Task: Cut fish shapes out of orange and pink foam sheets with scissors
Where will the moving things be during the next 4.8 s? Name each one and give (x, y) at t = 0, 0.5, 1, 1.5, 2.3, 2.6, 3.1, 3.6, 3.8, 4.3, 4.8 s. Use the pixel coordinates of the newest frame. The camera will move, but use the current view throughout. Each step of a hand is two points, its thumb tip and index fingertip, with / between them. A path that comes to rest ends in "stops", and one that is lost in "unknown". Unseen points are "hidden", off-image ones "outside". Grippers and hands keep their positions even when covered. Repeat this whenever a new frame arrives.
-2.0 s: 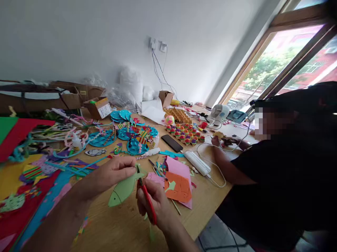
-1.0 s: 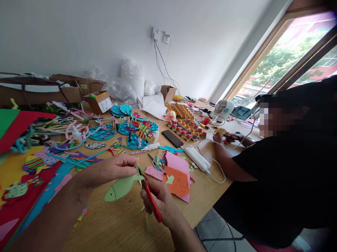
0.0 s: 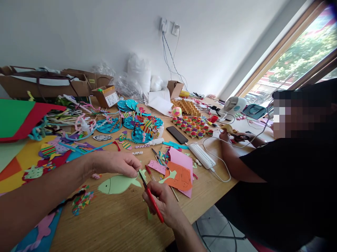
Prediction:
red-handled scissors: (150, 195) (156, 199) (158, 170) (141, 160) (153, 151) (159, 149) (159, 148) (187, 165) (188, 166) (199, 164) (214, 165)
light green fish cutout: (117, 184) (119, 178) (125, 179) (124, 174) (133, 165) (138, 166) (131, 164) stops
orange sheet with fish outlines: (179, 176) (179, 176) (179, 176) (179, 176) (179, 176) (179, 176) (179, 176) (179, 176) (178, 178) (185, 163) (190, 153)
left hand: (135, 180)/(131, 176) (132, 170)/(126, 169) (133, 171)/(129, 171) (135, 164)/(134, 165) (129, 165)/(133, 164) (135, 174)/(141, 171) (149, 195)/(155, 189) (153, 166)/(157, 159) (157, 173)/(161, 165) (157, 182)/(162, 181) (145, 196)/(155, 188)
right hand: (141, 193)/(151, 203) (144, 198)/(156, 208) (146, 176)/(153, 172) (135, 165)/(137, 161) (150, 152)/(152, 154) (154, 147)/(156, 150) (155, 147)/(157, 149) (188, 172)/(187, 168) (190, 172)/(187, 169) (199, 164)/(197, 165) (209, 162)/(211, 163)

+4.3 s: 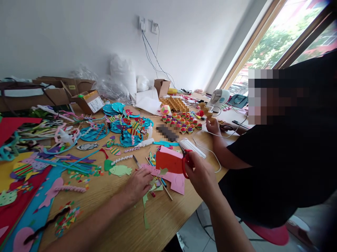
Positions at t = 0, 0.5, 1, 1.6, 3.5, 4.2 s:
red-handled scissors: (185, 161) (198, 160) (191, 157) (148, 139) (139, 132) (135, 139)
orange sheet with fish outlines: (170, 162) (172, 152) (163, 151) (104, 146) (97, 135) (91, 124)
long light green paper scrap: (146, 198) (146, 198) (149, 194) (120, 208) stops
left hand: (149, 185)/(154, 183) (137, 201)/(147, 192) (147, 177)/(149, 175) (107, 146)/(112, 140) (105, 147)/(104, 146) (103, 141)/(104, 140)
right hand: (185, 161)/(184, 161) (194, 158)/(195, 159) (179, 156)/(182, 156) (132, 144)/(140, 142) (121, 139)/(133, 133) (117, 135)/(124, 132)

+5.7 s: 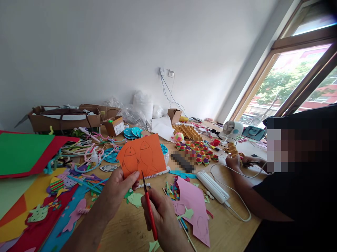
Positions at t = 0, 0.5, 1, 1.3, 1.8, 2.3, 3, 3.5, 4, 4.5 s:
red-handled scissors: (148, 204) (151, 203) (151, 205) (153, 203) (153, 203) (156, 203) (156, 206) (158, 206) (165, 211) (171, 217)
orange sheet with fish outlines: (142, 157) (145, 161) (145, 162) (148, 164) (148, 165) (152, 169) (151, 175) (153, 178) (159, 186) (164, 195)
left hand: (141, 170)/(139, 179) (144, 173)/(138, 187) (140, 169)/(138, 180) (142, 173)/(139, 184) (145, 173)/(142, 183) (150, 176)/(148, 187) (147, 174)/(148, 186) (149, 176)/(148, 185) (157, 186)/(155, 195) (168, 199)/(170, 203)
right hand: (142, 194)/(147, 211) (142, 193)/(144, 208) (142, 194)/(144, 211) (145, 190)/(142, 207) (145, 192)/(139, 207) (147, 192)/(142, 206) (148, 193)/(148, 214) (149, 194)/(150, 213) (158, 199)/(156, 220) (167, 206)/(163, 225)

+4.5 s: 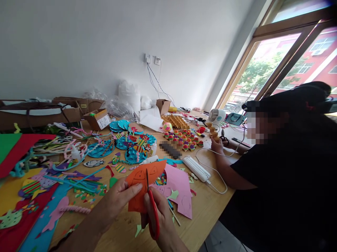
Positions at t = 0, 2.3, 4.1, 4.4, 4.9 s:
red-handled scissors: (151, 200) (162, 224) (151, 159) (143, 159) (138, 157)
orange sheet with fish outlines: (144, 182) (127, 183) (119, 149) (105, 152) (99, 153)
orange rectangular piece with one fish outline: hidden (146, 222) (147, 215) stops
left hand: (147, 185)/(150, 188) (135, 179)/(130, 182) (112, 161)/(130, 165) (118, 157)/(122, 160) (116, 160)/(117, 164)
right hand: (146, 191)/(144, 209) (149, 226)/(151, 231) (132, 165)/(139, 160) (126, 161)/(132, 159) (121, 161)/(127, 157)

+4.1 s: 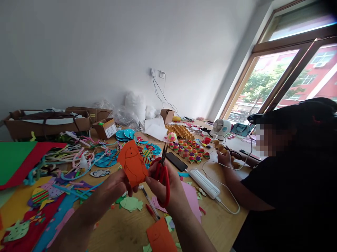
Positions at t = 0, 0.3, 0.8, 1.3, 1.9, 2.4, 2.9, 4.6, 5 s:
red-handled scissors: (163, 174) (155, 174) (150, 171) (159, 180) (136, 203) (136, 203) (137, 203) (146, 213) (148, 216)
orange sheet with fish outlines: (133, 163) (119, 165) (113, 166) (105, 162) (106, 166) (110, 167) (112, 168) (121, 169) (125, 170)
left hand: (128, 176)/(142, 179) (130, 170)/(134, 174) (129, 173)/(129, 178) (124, 166)/(116, 181) (126, 170)/(124, 176) (129, 171)/(129, 174) (131, 171)/(131, 173) (135, 178)/(135, 184) (135, 182)/(135, 189)
right hand: (145, 180)/(150, 174) (138, 175)/(144, 173) (133, 175)/(139, 171) (140, 180)/(144, 180) (127, 192)/(130, 206) (125, 190)/(128, 205) (131, 189)/(129, 208) (134, 202)/(140, 220) (136, 209)/(144, 225)

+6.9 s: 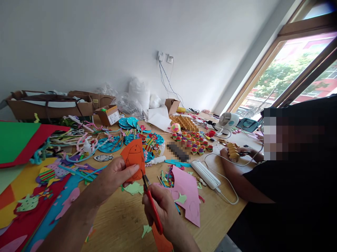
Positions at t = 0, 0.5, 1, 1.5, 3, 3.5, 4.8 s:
red-handled scissors: (151, 202) (153, 202) (154, 201) (154, 201) (154, 201) (154, 200) (162, 202)
orange sheet with fish outlines: (134, 159) (135, 159) (137, 161) (137, 162) (138, 166) (138, 167) (145, 175)
left hand: (140, 166)/(131, 180) (143, 167)/(134, 181) (145, 165)/(138, 178) (145, 165)/(139, 178) (146, 167)/(144, 179) (146, 166)/(142, 174) (148, 167)/(145, 166)
right hand: (139, 194)/(147, 208) (142, 194)/(147, 207) (143, 188)/(146, 205) (143, 188)/(147, 206) (144, 191)/(150, 205) (143, 192)/(149, 206) (154, 187)/(149, 203)

